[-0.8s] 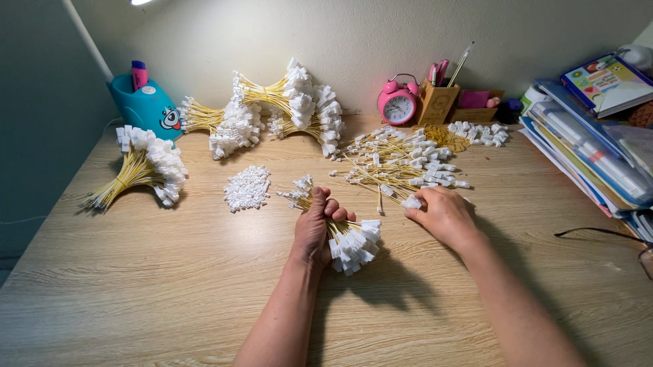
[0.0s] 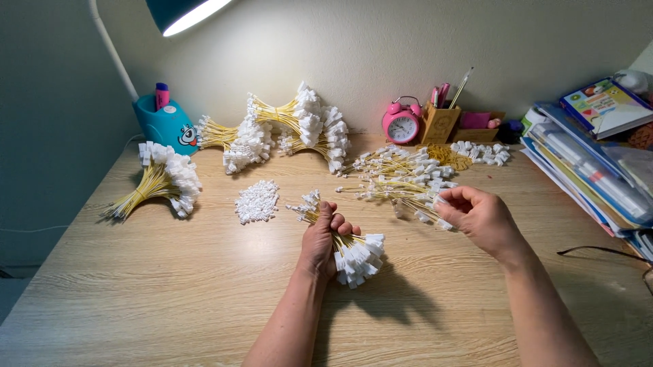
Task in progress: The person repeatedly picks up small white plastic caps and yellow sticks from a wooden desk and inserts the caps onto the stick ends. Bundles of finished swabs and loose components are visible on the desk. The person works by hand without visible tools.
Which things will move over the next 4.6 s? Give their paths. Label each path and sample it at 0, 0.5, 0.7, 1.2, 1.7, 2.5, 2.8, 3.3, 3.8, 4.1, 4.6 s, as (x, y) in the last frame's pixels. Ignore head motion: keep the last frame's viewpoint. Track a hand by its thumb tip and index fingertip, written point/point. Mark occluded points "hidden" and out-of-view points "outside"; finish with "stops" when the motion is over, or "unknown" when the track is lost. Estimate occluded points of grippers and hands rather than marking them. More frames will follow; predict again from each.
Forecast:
yellow stick with white cap: (413, 197) (429, 207) (435, 197) (418, 156) (400, 176) (340, 194) (337, 200) (341, 200) (350, 212) (349, 220) hidden
left hand: (325, 202)/(336, 206) (328, 200)/(340, 205) (326, 200)/(338, 205) (328, 201)/(341, 205) (328, 201)/(341, 204) (340, 205)/(349, 206) (331, 204)/(339, 202) (331, 203)/(340, 194) (330, 201)/(342, 196) (331, 200)/(342, 200) (317, 202)/(327, 200)
right hand: (434, 212)/(438, 199) (459, 219)/(463, 209) (472, 208)/(468, 199) (446, 166)/(450, 168) (425, 195)/(433, 185) (370, 218)/(372, 207) (355, 234)/(356, 224) (362, 230)/(361, 223) (376, 241)/(377, 225) (374, 244)/(370, 231) (441, 208)/(436, 202)

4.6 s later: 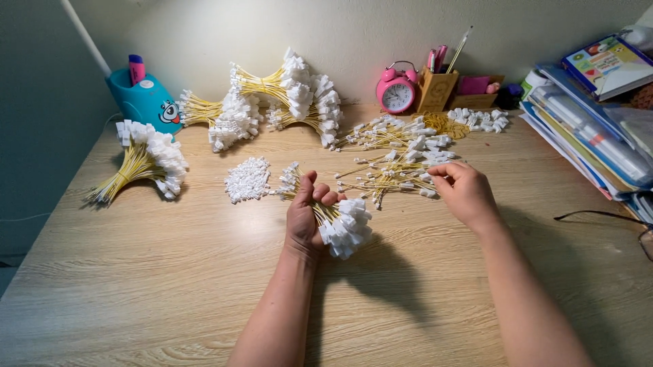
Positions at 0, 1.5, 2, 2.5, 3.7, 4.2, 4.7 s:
yellow stick with white cap: hidden hidden hidden hidden hidden (382, 175) (439, 170)
left hand: (304, 177)/(314, 175) (303, 178)/(314, 173) (304, 178)/(315, 173) (314, 174)/(328, 170) (291, 173)/(304, 171) stops
right hand: (435, 179)/(430, 172) (422, 184)/(420, 176) (422, 185)/(419, 178) (389, 181)/(386, 182) (422, 188)/(421, 183) (396, 188)/(399, 184) (469, 194)/(469, 188)

